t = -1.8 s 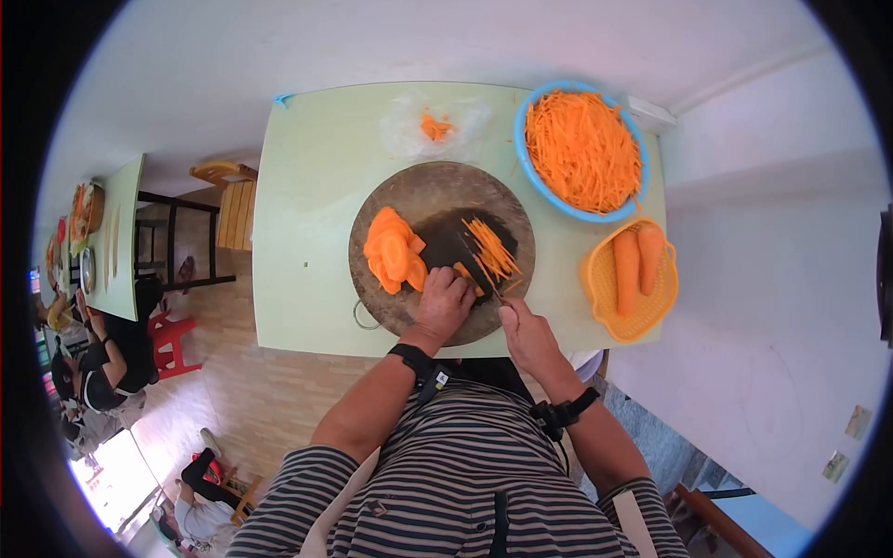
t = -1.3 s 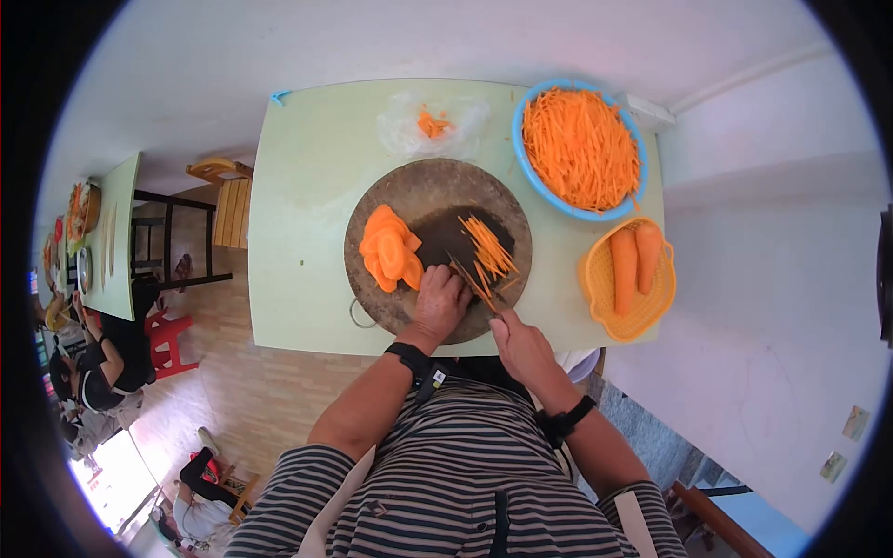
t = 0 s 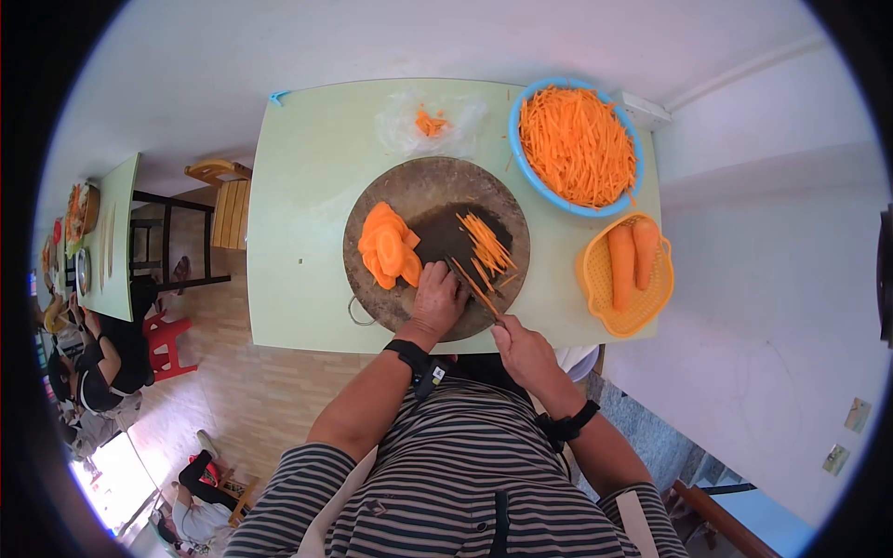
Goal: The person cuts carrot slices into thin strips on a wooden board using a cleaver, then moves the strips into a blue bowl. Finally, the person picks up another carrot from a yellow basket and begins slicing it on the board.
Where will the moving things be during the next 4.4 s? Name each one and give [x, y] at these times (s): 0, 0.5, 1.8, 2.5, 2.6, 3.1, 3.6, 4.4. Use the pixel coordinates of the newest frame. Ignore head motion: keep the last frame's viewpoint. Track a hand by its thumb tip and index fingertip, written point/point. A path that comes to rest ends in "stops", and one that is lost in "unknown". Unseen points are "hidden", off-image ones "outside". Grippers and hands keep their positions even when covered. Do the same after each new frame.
steel cleaver: [476, 290] [479, 264] [472, 269] [476, 268] [475, 275] [465, 280] [472, 292] [472, 291]
right hand: [497, 329]/[500, 322] [505, 305]/[503, 299] [495, 312]/[499, 305] [493, 307]/[497, 301] [497, 314]/[501, 307] [488, 320]/[495, 315] [497, 334]/[501, 326] [494, 331]/[497, 324]

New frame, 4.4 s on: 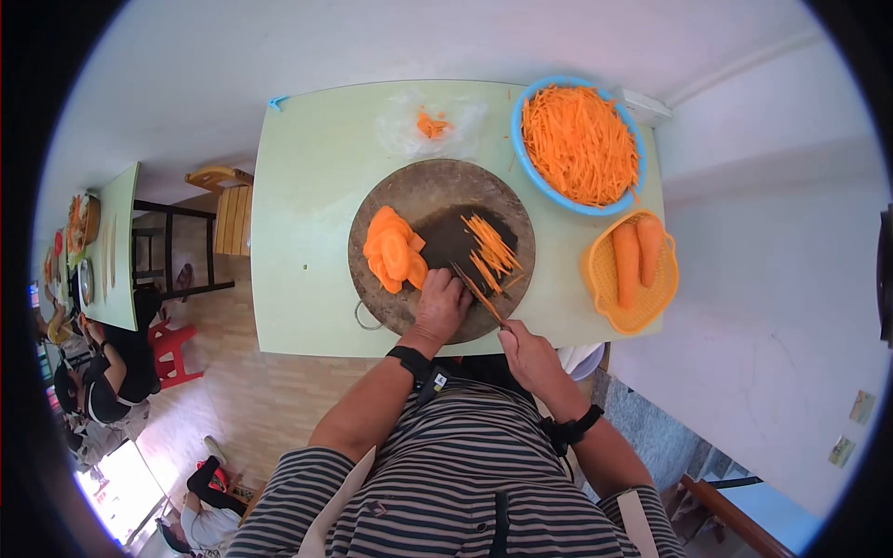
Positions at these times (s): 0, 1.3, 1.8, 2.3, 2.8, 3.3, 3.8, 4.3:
steel cleaver: [479, 293] [478, 284] [478, 272] [478, 292] [477, 280] [472, 273] [476, 289] [479, 267]
right hand: [502, 333]/[505, 326] [503, 324]/[504, 316] [494, 308]/[495, 303] [501, 327]/[502, 323] [505, 320]/[505, 317] [492, 312]/[493, 309] [502, 330]/[502, 328] [493, 303]/[493, 301]

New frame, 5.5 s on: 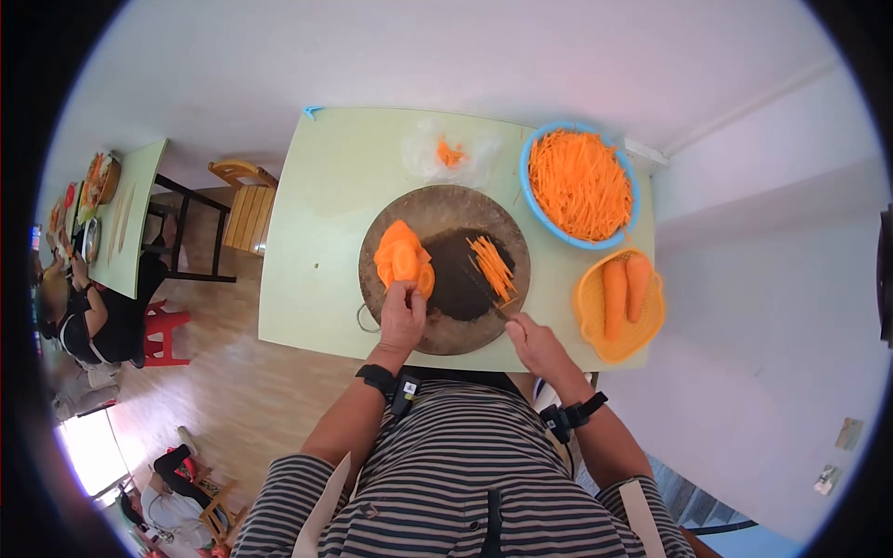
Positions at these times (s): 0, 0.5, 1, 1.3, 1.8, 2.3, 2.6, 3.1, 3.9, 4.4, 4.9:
steel cleaver: [487, 286] [481, 302] [528, 264] [559, 227] [579, 215] [579, 244] [566, 245] [553, 296] [496, 315] stops
small bunch of carrot strips: hidden [498, 292] [545, 258] [577, 226] [596, 215] [596, 201] hidden hidden hidden hidden hidden
oval carrot slice: hidden hidden hidden hidden hidden hidden hidden hidden [422, 281] [429, 293] [455, 301]
left hand: [417, 292]/[414, 287] [425, 294]/[420, 288] [533, 297]/[538, 280] [573, 265]/[577, 249] [595, 237]/[590, 225] [601, 211]/[598, 205] [590, 172]/[588, 167] [437, 297]/[430, 289] [428, 295]/[415, 300] [425, 307]/[418, 301] [455, 318]/[442, 296]
right hand: [509, 324]/[509, 319] [509, 346]/[519, 323] [545, 317]/[565, 305] [574, 284]/[591, 278] [590, 258]/[606, 252] [590, 280]/[605, 275] [581, 289]/[591, 284] [566, 318]/[566, 314] [526, 351]/[529, 347] stops

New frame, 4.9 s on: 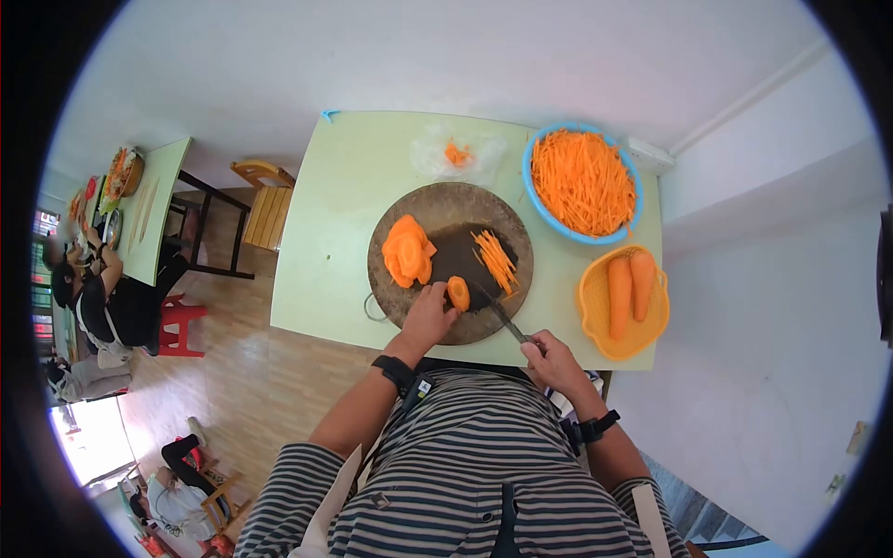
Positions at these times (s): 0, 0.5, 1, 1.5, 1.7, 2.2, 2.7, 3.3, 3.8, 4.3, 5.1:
steel cleaver: [500, 312] [499, 300] [493, 283] [479, 296] [477, 294] [479, 299] [475, 272] [471, 282] [477, 295] [473, 290] [471, 272]
oval carrot slice: [458, 293] [467, 287] [472, 283] [476, 281] [477, 281] [478, 284] [463, 284] hidden hidden hidden [461, 284]
left hand: [457, 310]/[446, 288] [466, 302]/[463, 288] [473, 300]/[467, 290] [465, 302]/[461, 292] [466, 305]/[462, 292] [464, 304]/[461, 291] [471, 299]/[467, 291] [468, 303]/[464, 294] [465, 303]/[461, 296] [468, 297]/[469, 285] [465, 300]/[465, 291]
right hand: [522, 347]/[526, 345] [525, 335]/[528, 338] [514, 325]/[521, 319] [492, 341]/[502, 326] [492, 339]/[500, 327] [490, 341]/[502, 327] [489, 312]/[497, 303] [485, 321]/[494, 310] [493, 335]/[503, 324] [487, 329]/[498, 318] [485, 310]/[495, 301]

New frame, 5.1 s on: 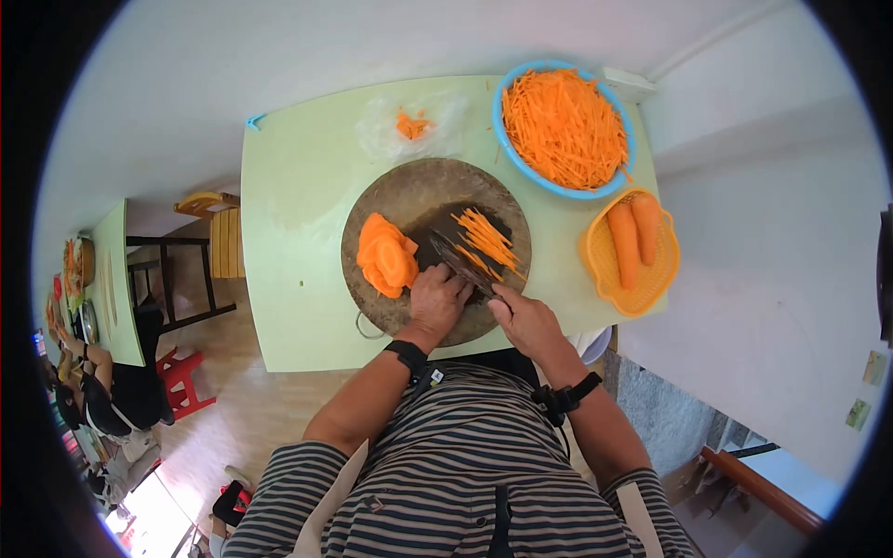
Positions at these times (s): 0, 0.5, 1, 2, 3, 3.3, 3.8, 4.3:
steel cleaver: [465, 264] [475, 288] [468, 266] [470, 283] [456, 272] [468, 276] [460, 262] [472, 284]
right hand: [492, 305]/[498, 288] [504, 331]/[510, 312] [496, 309]/[501, 293] [501, 324]/[505, 308] [487, 309]/[492, 293] [498, 314]/[502, 299] [488, 297]/[492, 287] [501, 324]/[506, 309]

